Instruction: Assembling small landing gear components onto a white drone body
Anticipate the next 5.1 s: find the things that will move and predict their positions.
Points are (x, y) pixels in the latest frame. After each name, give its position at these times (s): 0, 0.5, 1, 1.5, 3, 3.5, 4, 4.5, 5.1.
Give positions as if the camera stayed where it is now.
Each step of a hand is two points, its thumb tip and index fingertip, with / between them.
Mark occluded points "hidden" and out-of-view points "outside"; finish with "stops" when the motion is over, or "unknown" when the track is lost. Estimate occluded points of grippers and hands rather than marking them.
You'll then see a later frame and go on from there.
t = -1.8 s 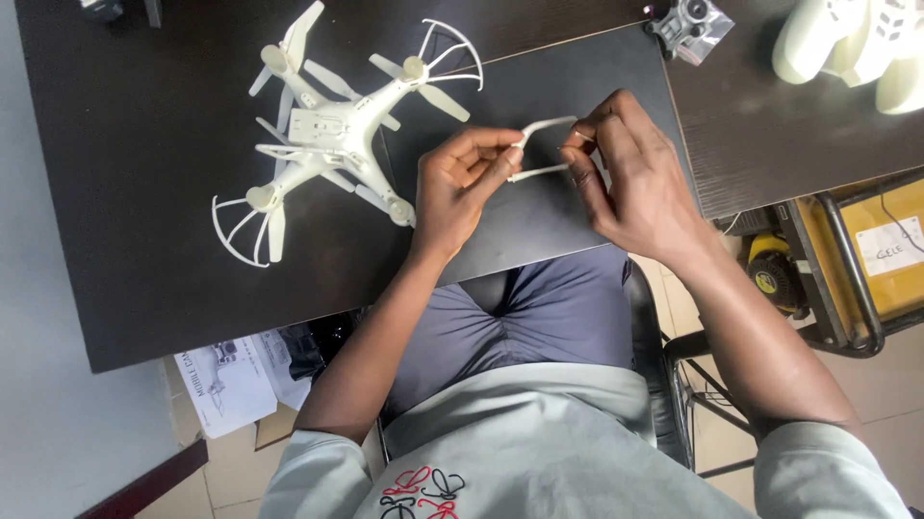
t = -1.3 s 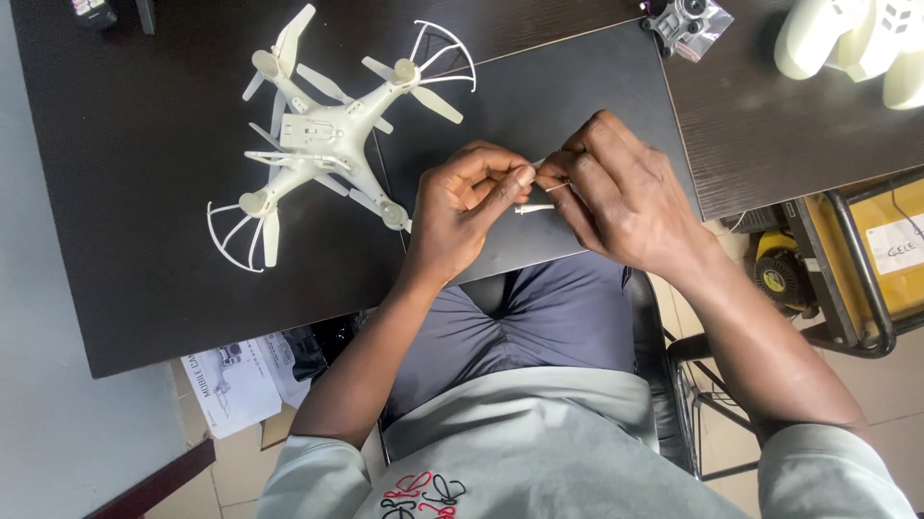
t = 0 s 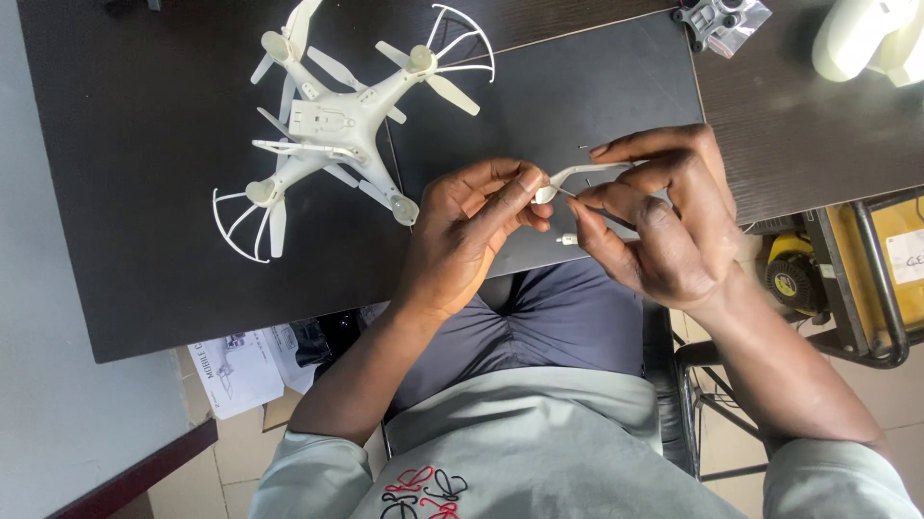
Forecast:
left hand: (531, 179)/(548, 186) (529, 179)/(546, 186) (544, 191)/(551, 191) (549, 197)/(556, 201) (544, 206)/(567, 170) (551, 208)/(571, 173) stops
right hand: (577, 206)/(598, 196) (574, 203)/(594, 200) (564, 201)/(569, 196) (567, 205)/(573, 205) (572, 207)/(592, 200) stops

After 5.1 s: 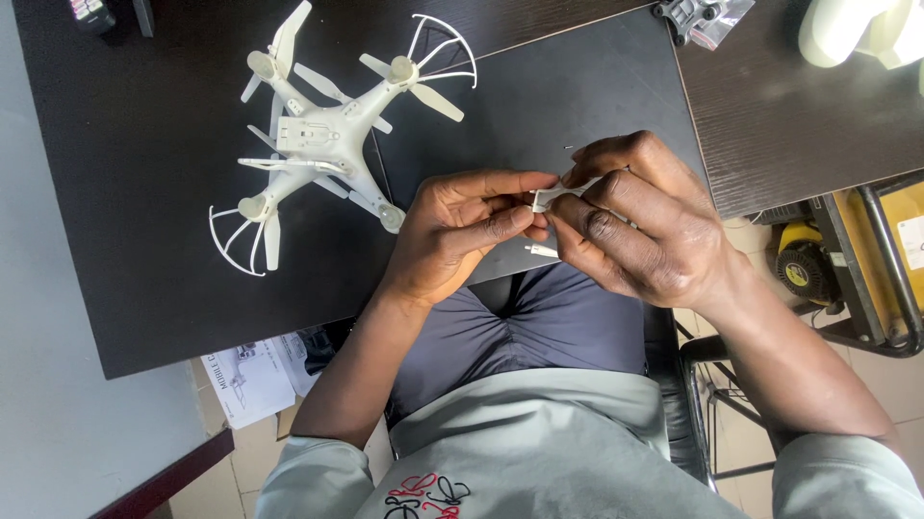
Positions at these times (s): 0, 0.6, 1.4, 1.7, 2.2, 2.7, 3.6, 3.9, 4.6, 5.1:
white U-shaped landing skid: (557, 198) (558, 199) (545, 154) (538, 170) (530, 184) (543, 185) stops
small black-handled screwdriver: hidden (587, 182) (563, 173) (556, 171) (536, 169) (613, 123) (621, 120) stops
left hand: (527, 217)/(549, 179) (527, 216)/(547, 178) (503, 155)/(512, 132) (519, 167)/(521, 140) (501, 163)/(509, 147) (523, 352)/(442, 147) (491, 218)/(454, 231) (456, 175)/(493, 141) (519, 200)/(455, 159) (528, 282)/(444, 255)
right hand: (547, 211)/(562, 203) (552, 213)/(573, 212) (570, 142)/(572, 135) (536, 163)/(536, 160) (527, 167)/(540, 166) (597, 113)/(602, 115) stops

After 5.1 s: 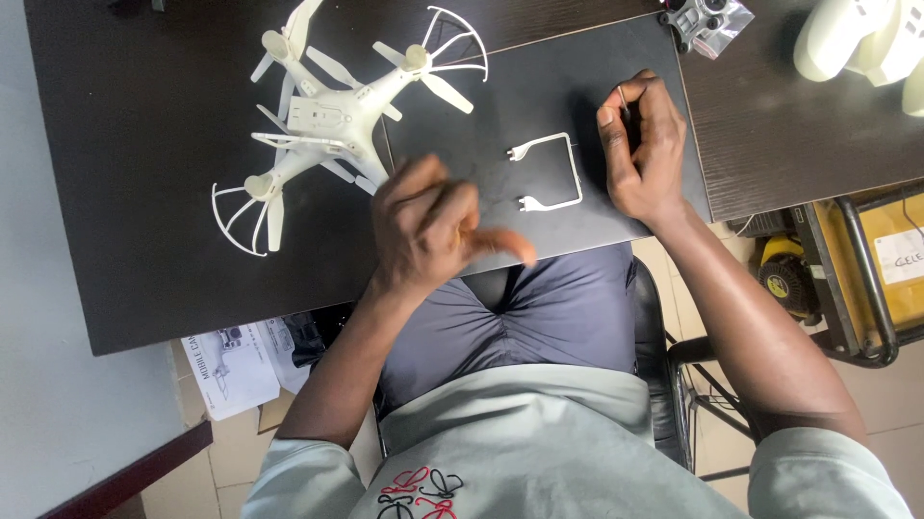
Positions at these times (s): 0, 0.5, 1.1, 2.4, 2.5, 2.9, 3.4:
white U-shaped landing skid: (554, 172) (554, 172) (554, 172) (531, 181) (532, 185) (544, 199) (533, 172)
small black-handled screwdriver: (630, 117) (624, 117) (625, 115) (588, 161) (584, 163) (597, 167) (561, 141)
left hand: (538, 261)/(455, 233) (562, 251)/(525, 140) (524, 169)/(511, 124) (518, 159)/(521, 134) (521, 161)/(528, 141) (533, 173)/(533, 153) (511, 151)/(515, 137)
right hand: (608, 107)/(612, 112) (603, 107)/(607, 113) (604, 107)/(608, 109) (541, 158)/(546, 154) (543, 155)/(542, 154) (538, 163)/(549, 155) (578, 147)/(548, 123)

